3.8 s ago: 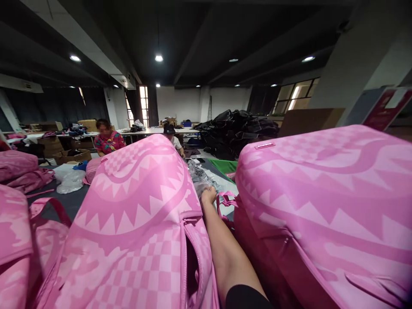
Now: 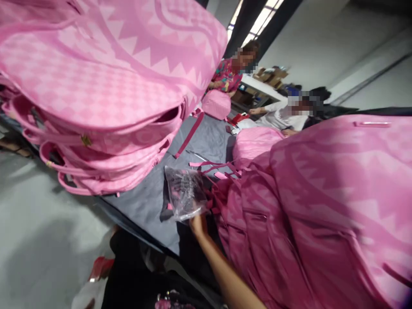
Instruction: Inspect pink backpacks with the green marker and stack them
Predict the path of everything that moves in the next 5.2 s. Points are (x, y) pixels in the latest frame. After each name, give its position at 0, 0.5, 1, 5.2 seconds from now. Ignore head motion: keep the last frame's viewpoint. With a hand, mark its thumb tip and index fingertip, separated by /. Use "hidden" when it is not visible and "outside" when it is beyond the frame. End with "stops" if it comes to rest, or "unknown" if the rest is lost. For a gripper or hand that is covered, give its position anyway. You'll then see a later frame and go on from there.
clear plastic bag of black tags: (187, 192) (187, 190) (186, 188) (194, 156)
pink shark-print backpack: (116, 73) (116, 73) (116, 73) (152, 263)

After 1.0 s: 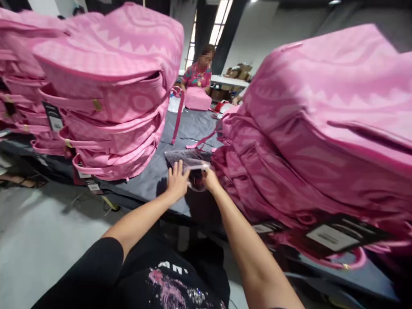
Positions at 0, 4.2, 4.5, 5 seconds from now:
clear plastic bag of black tags: (190, 166) (191, 141) stops
pink shark-print backpack: (116, 60) (172, 216) (169, 201) (179, 191)
left hand: (188, 182)/(190, 171) (141, 188)/(144, 191) (167, 209)/(172, 196) (195, 221)/(195, 221)
right hand: (196, 169)/(196, 165) (212, 230)/(209, 232) (202, 208)/(202, 199) (216, 201)/(218, 196)

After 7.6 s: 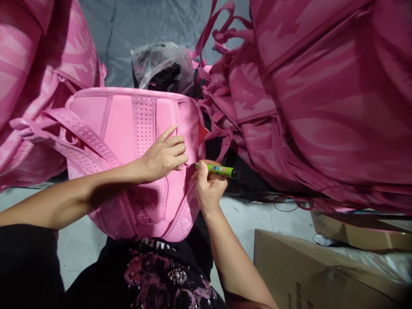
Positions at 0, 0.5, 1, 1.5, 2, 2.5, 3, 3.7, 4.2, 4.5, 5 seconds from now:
pink shark-print backpack: (136, 161) (136, 158) (142, 183) (164, 232) (163, 212) (165, 204) (165, 199) (158, 198) (158, 199) (158, 200) (164, 201)
green marker: (216, 170) (217, 165) (220, 189) (195, 212) (193, 219) (182, 153) (181, 153) (181, 175) (176, 176) (175, 177) (160, 178)
left hand: (185, 164)/(180, 161) (184, 163)/(179, 158) (193, 160)/(186, 152) (155, 176)/(167, 160) (159, 172)/(184, 119) (160, 154)/(172, 120) (167, 154)/(182, 122) (164, 145)/(175, 126) (161, 145)/(173, 130) (162, 147)/(173, 128) (138, 167)/(155, 119)
right hand: (199, 161)/(197, 163) (198, 161)/(196, 162) (212, 178)/(215, 154) (173, 198)/(167, 188) (173, 201)/(169, 195) (171, 163)/(180, 137) (175, 160)/(181, 139) (171, 176)/(164, 169) (168, 176)/(164, 170) (166, 175)/(164, 169) (156, 180)/(148, 172)

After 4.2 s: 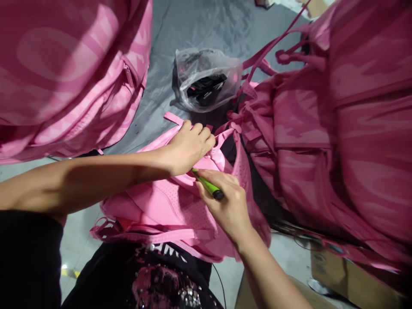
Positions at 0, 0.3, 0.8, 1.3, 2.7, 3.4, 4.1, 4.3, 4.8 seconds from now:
pink shark-print backpack: (180, 203) (180, 203) (189, 208) (196, 215) (188, 209) (185, 205) (172, 179) (178, 163) (169, 186)
green marker: (209, 185) (208, 187) (193, 184) (189, 184) (181, 172) (180, 173) (215, 131) (226, 118) (259, 79)
left hand: (197, 150)/(210, 138) (196, 152)/(211, 136) (168, 166)/(200, 124) (166, 159)/(198, 127) (162, 152)/(196, 126) (163, 150)/(196, 126) (154, 147)/(194, 125) (154, 149)/(195, 124) (162, 145)/(192, 124)
right hand: (200, 184)/(196, 176) (198, 182)/(196, 176) (188, 184)/(183, 175) (182, 182)/(178, 171) (175, 172)/(174, 164) (175, 171)/(173, 162) (210, 101)/(207, 94) (202, 106)/(204, 103) (228, 83)/(229, 81)

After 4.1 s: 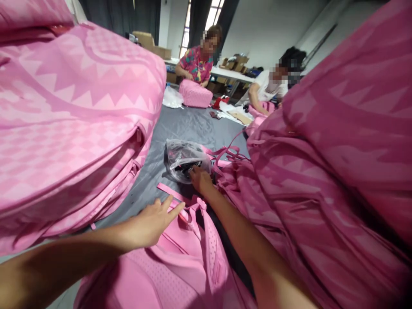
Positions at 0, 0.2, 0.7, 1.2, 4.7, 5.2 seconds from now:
pink shark-print backpack: (164, 266) (170, 249) (161, 275) outside (203, 127) (203, 127)
pink shark-print backpack: (77, 129) (77, 129) (77, 129) (77, 129) (51, 115) outside
green marker: (198, 217) (204, 206) (219, 182) (202, 253) (177, 204) (276, 250)
black tag with pink logo: hidden hidden (197, 187) (179, 249) hidden hidden
left hand: (149, 225)/(182, 204) (149, 227)/(183, 203) (156, 222)/(180, 203) (166, 246)/(165, 223) (111, 123)/(108, 95) unknown
right hand: (193, 178)/(191, 173) (188, 179)/(189, 176) (202, 182)/(202, 178) (193, 251)/(189, 250) (179, 208)/(169, 189) (283, 279)/(248, 175)

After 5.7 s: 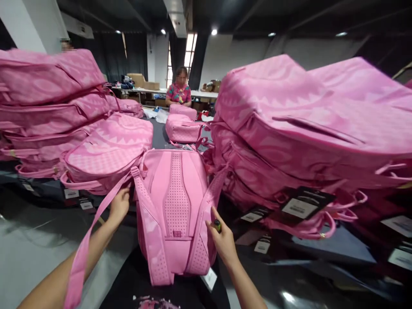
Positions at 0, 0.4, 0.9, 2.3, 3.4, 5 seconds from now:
pink shark-print backpack: (174, 210) (170, 212) (172, 204) (173, 187) (170, 187) (181, 240)
green marker: (218, 225) (214, 230) (196, 219) (214, 194) (215, 187) hidden
right hand: (208, 217)/(211, 204) (210, 226)/(206, 209) (201, 219)/(200, 208) (204, 190)/(207, 191) (203, 185)/(206, 189) unknown

